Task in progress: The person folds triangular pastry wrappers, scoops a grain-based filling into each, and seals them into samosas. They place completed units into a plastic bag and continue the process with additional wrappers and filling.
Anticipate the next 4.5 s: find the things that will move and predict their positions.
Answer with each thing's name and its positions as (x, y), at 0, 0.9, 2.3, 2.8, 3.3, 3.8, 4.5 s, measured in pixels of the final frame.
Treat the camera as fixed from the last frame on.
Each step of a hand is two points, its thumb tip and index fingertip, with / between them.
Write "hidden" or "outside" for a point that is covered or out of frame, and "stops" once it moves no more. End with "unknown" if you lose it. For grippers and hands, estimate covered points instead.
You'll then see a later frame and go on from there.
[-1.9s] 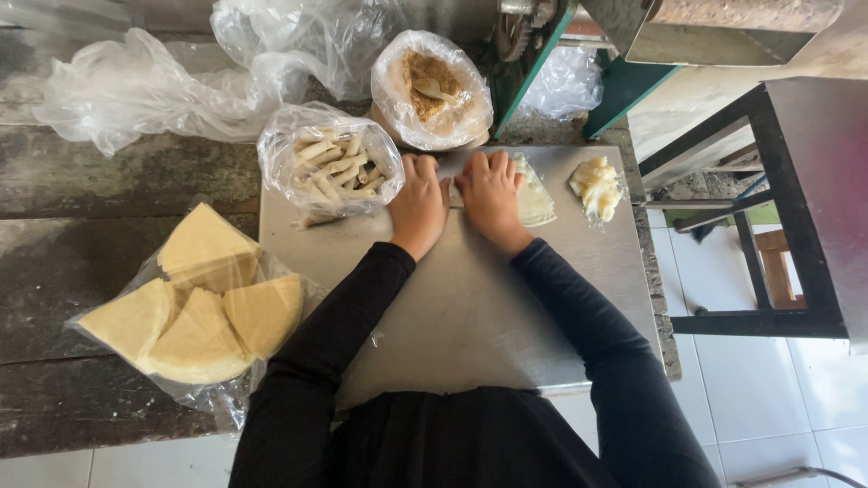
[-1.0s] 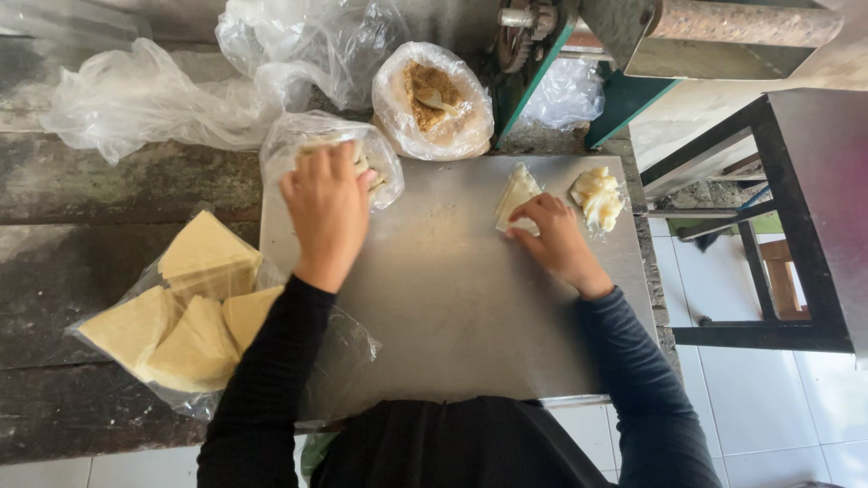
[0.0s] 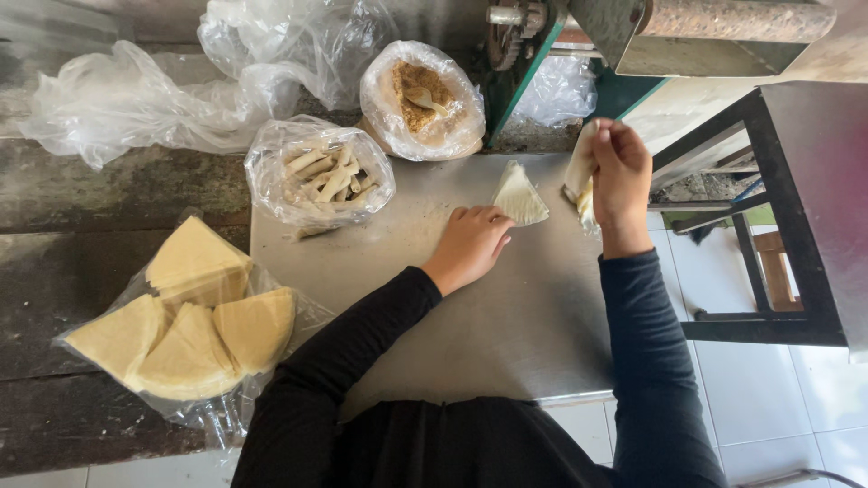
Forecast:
small plastic spoon: (425, 99) (420, 101) (481, 171) (456, 244) (473, 247) (472, 131) (417, 97)
triangular pastry wrapper: (582, 163) (449, 228) stops
left hand: (505, 237)/(510, 230) (432, 243)/(419, 239) (426, 242)/(422, 230) (428, 239)/(422, 225) (430, 241)/(424, 226) (429, 240)/(427, 227) (437, 244)/(433, 238)
right hand: (601, 131)/(594, 124) (424, 108)/(435, 96) (538, 163)/(521, 163) (477, 273)/(470, 257) (491, 286)/(481, 272) (507, 175)/(501, 170) (471, 247)/(485, 237)

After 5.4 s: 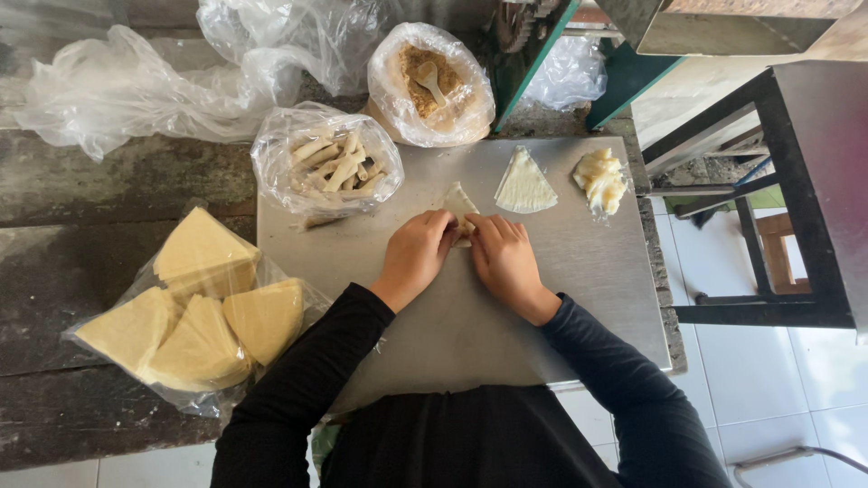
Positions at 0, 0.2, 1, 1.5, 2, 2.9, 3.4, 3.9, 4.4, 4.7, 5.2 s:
triangular pastry wrapper: (460, 217) (459, 216) (459, 213) (458, 216) (455, 210) (456, 204) (456, 209) (458, 211) (461, 197) (474, 197) hidden
left hand: (455, 229)/(448, 227) (455, 229)/(450, 226) (457, 237)/(447, 231) (451, 219)/(445, 214) (455, 214)/(442, 214) (457, 209)/(444, 206) (450, 209)/(442, 207) (447, 209)/(441, 208) (466, 205)/(455, 194) (470, 199)/(452, 201) (446, 199)/(440, 195)
right hand: (475, 238)/(469, 217) (471, 240)/(465, 224) (464, 237)/(461, 229) (461, 218)/(469, 213) (465, 211)/(470, 210) (463, 206)/(468, 198) (463, 210)/(469, 201) (464, 207)/(470, 201) (496, 183)/(502, 174) (506, 208)/(509, 200) (560, 189)/(563, 182)

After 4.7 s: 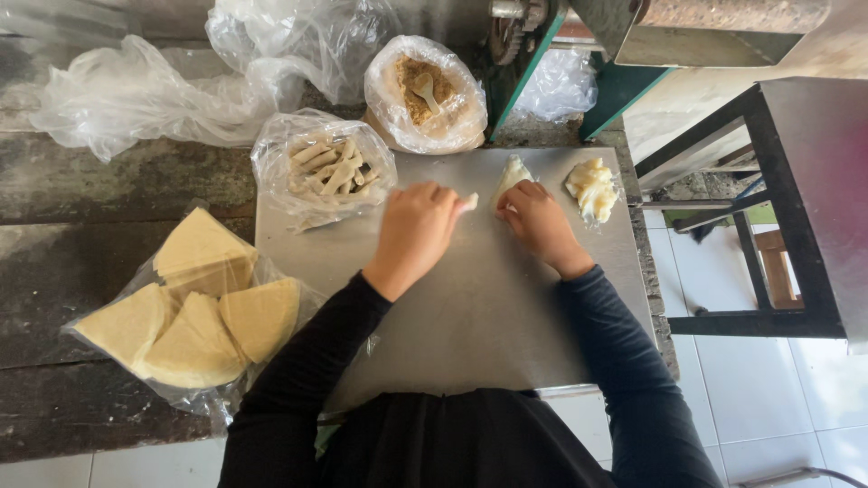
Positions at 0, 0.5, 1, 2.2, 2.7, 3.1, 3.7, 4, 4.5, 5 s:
small plastic spoon: (426, 91) (426, 91) (426, 91) (426, 91) (422, 94) (412, 74) (414, 81) (415, 84) (441, 87) (480, 182)
triangular pastry wrapper: (511, 182) (514, 193) (514, 193) (451, 231) stops
left hand: (462, 205)/(446, 207) (439, 204)/(433, 200) (524, 246)/(523, 234) (433, 240)/(423, 231) (435, 238)/(424, 226) (429, 232)/(417, 225) (425, 239)/(413, 237) (425, 234)/(415, 232) (429, 238)/(419, 229) (425, 239)/(422, 228)
right hand: (499, 215)/(502, 207) (551, 197)/(554, 191) (546, 203)/(552, 206) (476, 231)/(484, 230) (429, 117)/(441, 96) (423, 69)/(436, 70) (412, 81)/(413, 71) (433, 73)/(433, 70) (474, 72)/(464, 74) (527, 176)/(514, 175)

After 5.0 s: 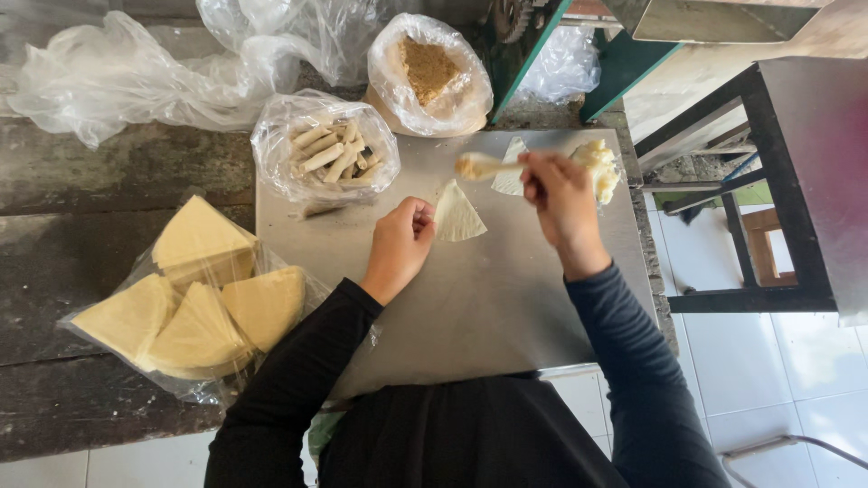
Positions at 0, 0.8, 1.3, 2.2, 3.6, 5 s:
small plastic spoon: (487, 165) (475, 232) (475, 122) (431, 79) stops
left hand: (432, 224)/(428, 213) (432, 222)/(427, 212) (434, 220)/(433, 214) (451, 230)/(449, 225) (442, 224)/(439, 225) (447, 213)/(439, 208)
right hand: (536, 159)/(523, 159) (505, 270)/(494, 253) (507, 164)/(504, 154) (477, 226)/(483, 219) (459, 228)/(464, 218) (462, 213)/(466, 205)

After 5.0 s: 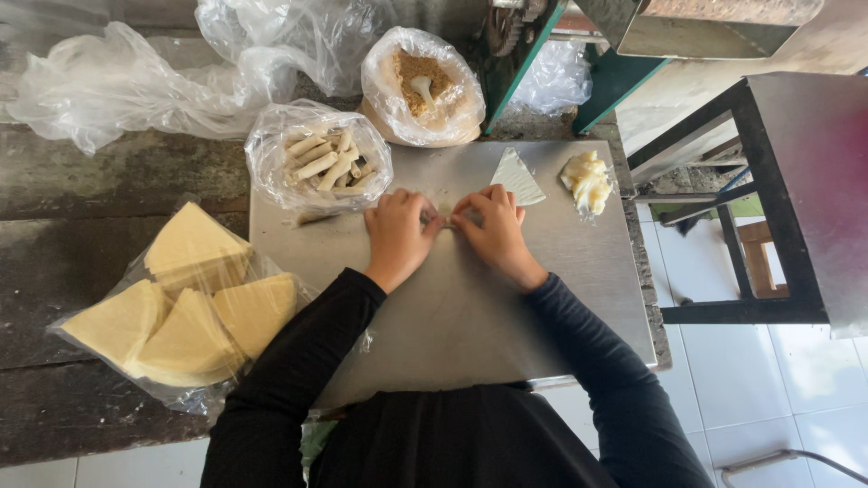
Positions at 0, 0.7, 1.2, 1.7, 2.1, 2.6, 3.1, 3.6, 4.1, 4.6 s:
small plastic spoon: (423, 89) (423, 89) (423, 89) (423, 89) (423, 89) (423, 89) (410, 88) (423, 74) (435, 78) (487, 155)
triangular pastry wrapper: (445, 218) (445, 207) (457, 203) (342, 139) hidden hidden hidden hidden hidden hidden
triangular pastry wrapper: (515, 178) (515, 178) (509, 177) (501, 167) (537, 150) (461, 214) (459, 219) stops
left hand: (439, 221)/(431, 217) (437, 203)/(426, 190) (460, 203)/(440, 203) (350, 147)/(327, 132) (423, 196)/(416, 185) (435, 231)/(421, 220) (439, 226)/(431, 220) (433, 227)/(430, 219) stops
right hand: (454, 222)/(458, 214) (451, 200)/(459, 191) (495, 199)/(501, 187) (497, 179)/(501, 176) (550, 128)/(554, 128) (483, 145)/(485, 138) (419, 121)/(409, 108) (430, 56)/(432, 58) (475, 54)/(461, 64) (546, 141)/(530, 147)

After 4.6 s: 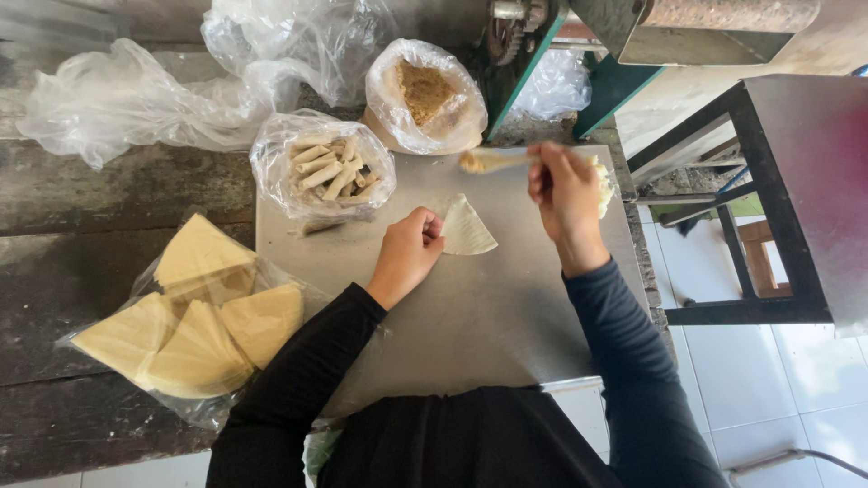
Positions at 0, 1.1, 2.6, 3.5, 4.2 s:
small plastic spoon: (491, 161) (499, 239) (427, 92) stops
left hand: (441, 239)/(437, 227) (446, 234)/(438, 226) (460, 237)/(455, 236) (458, 238)/(454, 237) (453, 229)/(451, 228)
right hand: (550, 147)/(534, 153) (534, 264)/(524, 254) (484, 241)/(489, 231) (471, 242)/(466, 232) (465, 230)/(463, 226)

